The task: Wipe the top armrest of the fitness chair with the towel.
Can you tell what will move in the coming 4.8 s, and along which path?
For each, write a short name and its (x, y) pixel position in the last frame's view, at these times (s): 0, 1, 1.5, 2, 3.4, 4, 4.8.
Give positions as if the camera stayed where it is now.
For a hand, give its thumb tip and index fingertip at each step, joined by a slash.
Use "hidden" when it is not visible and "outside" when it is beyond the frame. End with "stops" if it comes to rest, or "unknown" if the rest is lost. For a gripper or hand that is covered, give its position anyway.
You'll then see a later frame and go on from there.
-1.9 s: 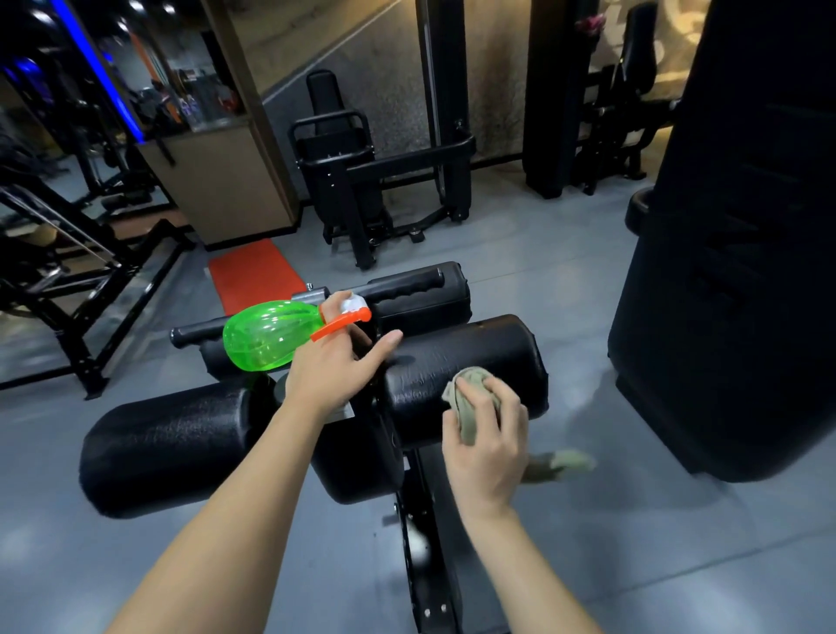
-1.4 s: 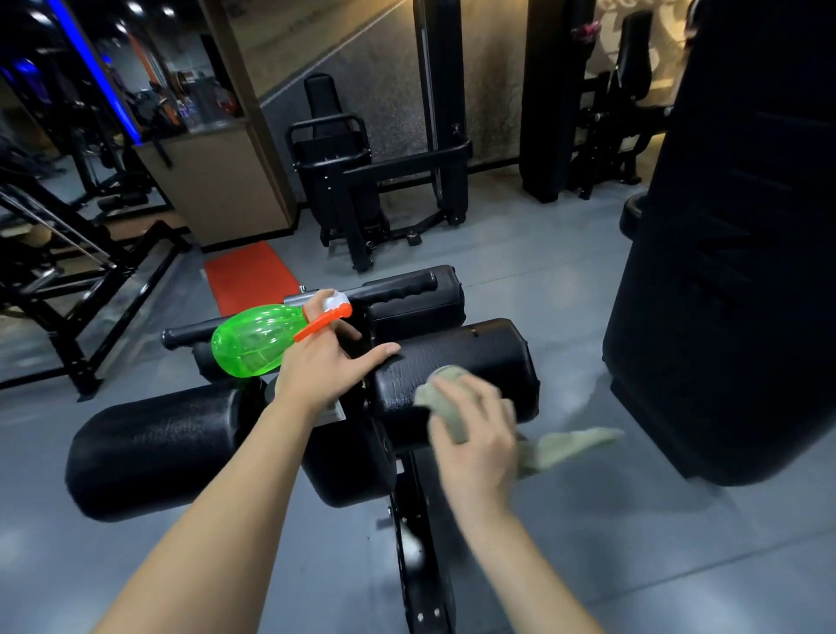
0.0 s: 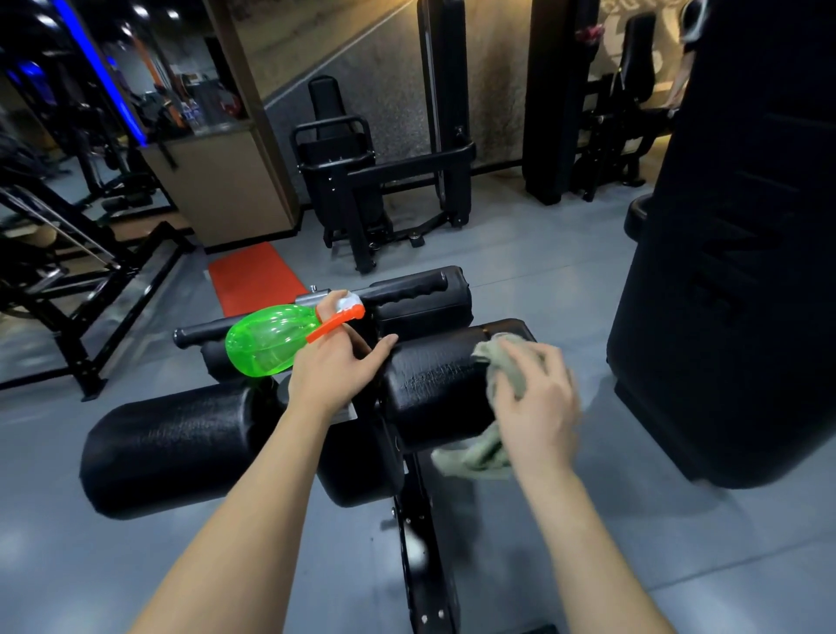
gray-green towel: (496, 399) (472, 406) (474, 429) (494, 437) (396, 402) (391, 407) (488, 413)
left hand: (395, 338)/(361, 356) (397, 338)/(355, 366) (407, 360)/(352, 311) (405, 352)/(355, 331) (396, 337)/(347, 329) (396, 335)/(348, 333) (398, 337)/(357, 341)
right hand: (502, 382)/(497, 344) (471, 353)/(468, 325) (455, 390)/(458, 376) (494, 389)/(492, 357) (404, 417)/(380, 392) (380, 440)/(384, 379) (500, 344)/(517, 329)

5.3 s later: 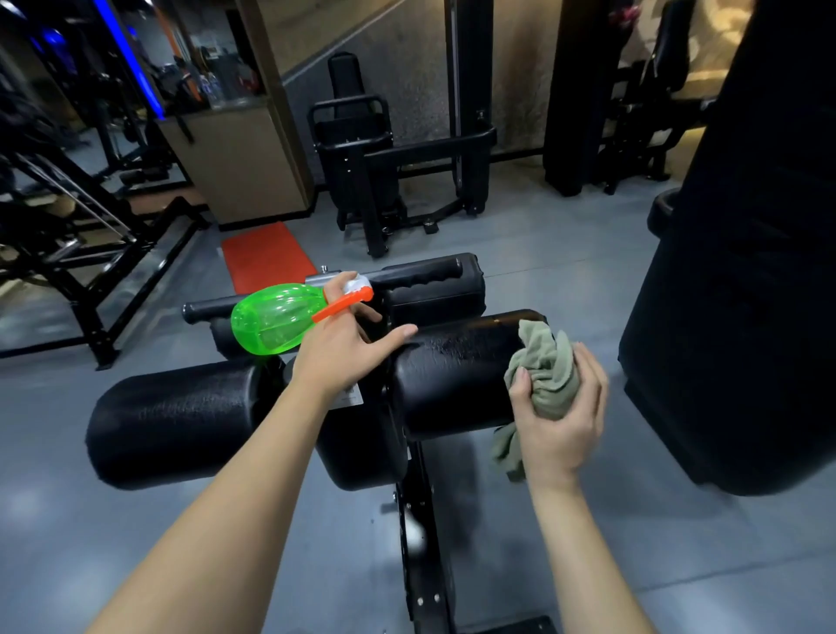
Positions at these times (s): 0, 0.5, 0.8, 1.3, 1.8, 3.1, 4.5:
gray-green towel: (543, 376) (470, 389) (494, 366) (476, 353) (494, 346) (415, 395) (500, 385)
left hand: (416, 328)/(369, 293) (413, 326)/(367, 302) (411, 326)/(367, 301) (411, 328)/(370, 335) (399, 324)/(366, 313) (397, 322)/(359, 308) (395, 325)/(365, 311)
right hand: (530, 370)/(568, 352) (475, 389)/(492, 360) (493, 368)/(512, 344) (469, 364)/(489, 334) (491, 360)/(510, 331) (428, 403)/(421, 366) (497, 380)/(510, 347)

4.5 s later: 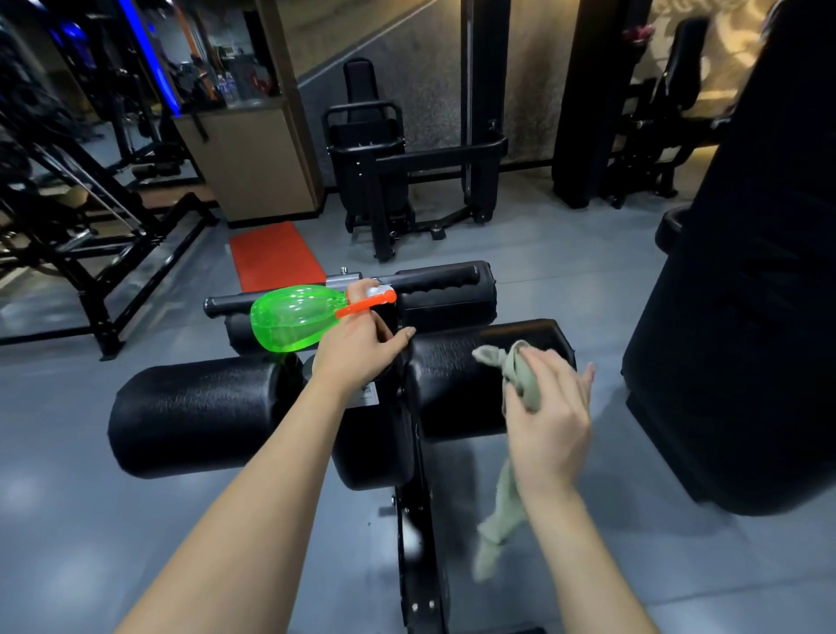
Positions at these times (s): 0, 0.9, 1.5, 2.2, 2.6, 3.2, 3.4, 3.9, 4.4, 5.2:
gray-green towel: (515, 392) (381, 425) (446, 367) (452, 378) (478, 435) (433, 373) (492, 425) (517, 404) (532, 432) (516, 325)
left hand: (411, 329)/(383, 314) (421, 332)/(382, 333) (425, 334)/(387, 328) (435, 334)/(381, 290) (430, 328)/(386, 294) (435, 329)/(386, 307) (435, 331)/(384, 299) (432, 332)/(381, 300) (424, 326)/(379, 301) (405, 330)/(378, 326)
right hand: (511, 387)/(526, 355) (389, 423)/(372, 402) (431, 369)/(446, 337) (446, 400)/(447, 364) (465, 339)/(479, 329) (433, 401)/(422, 363) (510, 330)/(515, 309) (532, 302)/(540, 295) (519, 338)/(532, 343) (512, 328)/(519, 320)

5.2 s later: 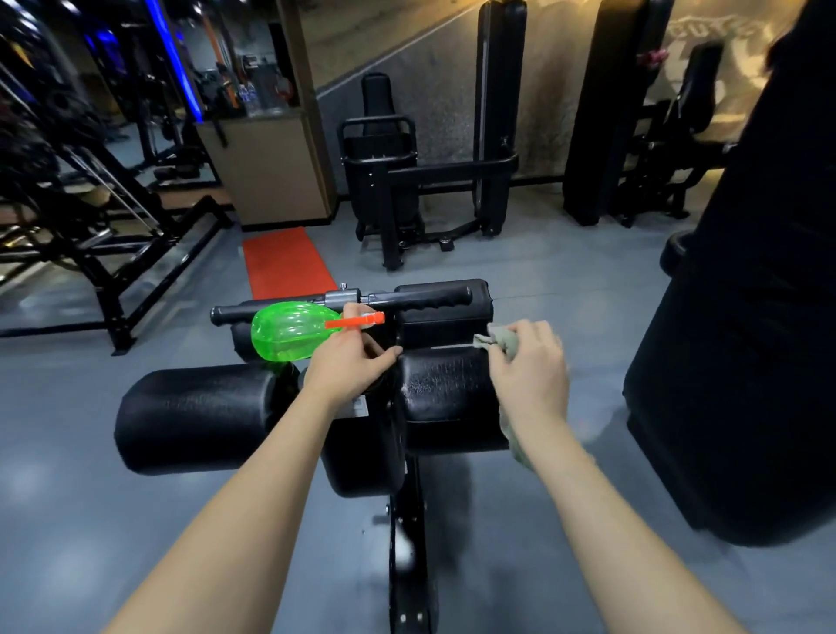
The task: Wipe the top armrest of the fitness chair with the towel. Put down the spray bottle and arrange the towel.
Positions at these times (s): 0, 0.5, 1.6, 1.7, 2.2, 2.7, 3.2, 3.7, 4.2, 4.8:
green spray bottle: (307, 329) (310, 330) (289, 335) (286, 339) (325, 415) (515, 464) (769, 459) (720, 382) (659, 375) (610, 409)
gray-green towel: (503, 346) (448, 441) (447, 565) (438, 554) (473, 539) (663, 560) outside (782, 428) (701, 386) hidden
left hand: (399, 346)/(374, 340) (379, 335)/(368, 315) (363, 343)/(356, 339) (358, 347)/(359, 344) (373, 401)/(381, 393) (557, 449)/(544, 459) (776, 467)/(771, 465) (717, 405)/(712, 407) (654, 382)/(644, 380) (566, 419)/(561, 427)
right hand: (499, 349)/(506, 342) (465, 447)/(452, 430) (415, 485)/(392, 460) (429, 489)/(409, 452) (474, 456)/(447, 439) (599, 434)/(588, 417) (822, 443)/(799, 442) (732, 383)/(729, 390) (665, 364)/(678, 366) (612, 408)/(620, 411)

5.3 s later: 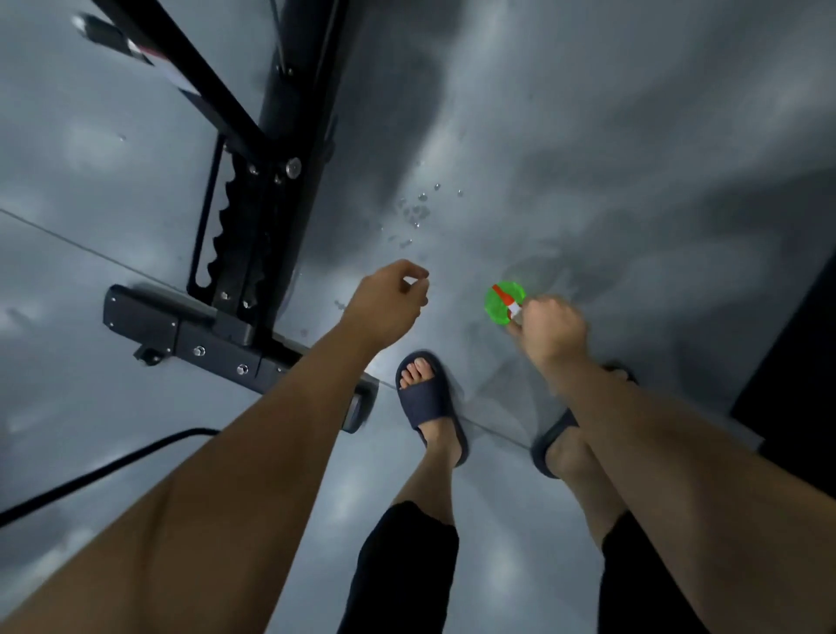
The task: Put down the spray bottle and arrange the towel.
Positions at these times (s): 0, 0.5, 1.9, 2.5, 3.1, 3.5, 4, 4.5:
green spray bottle: (504, 302) (487, 335) hidden hidden hidden hidden hidden hidden
left hand: (421, 284)/(425, 283) (383, 289)/(399, 290) unknown
right hand: (507, 341)/(530, 338) (494, 306)/(520, 282) unknown

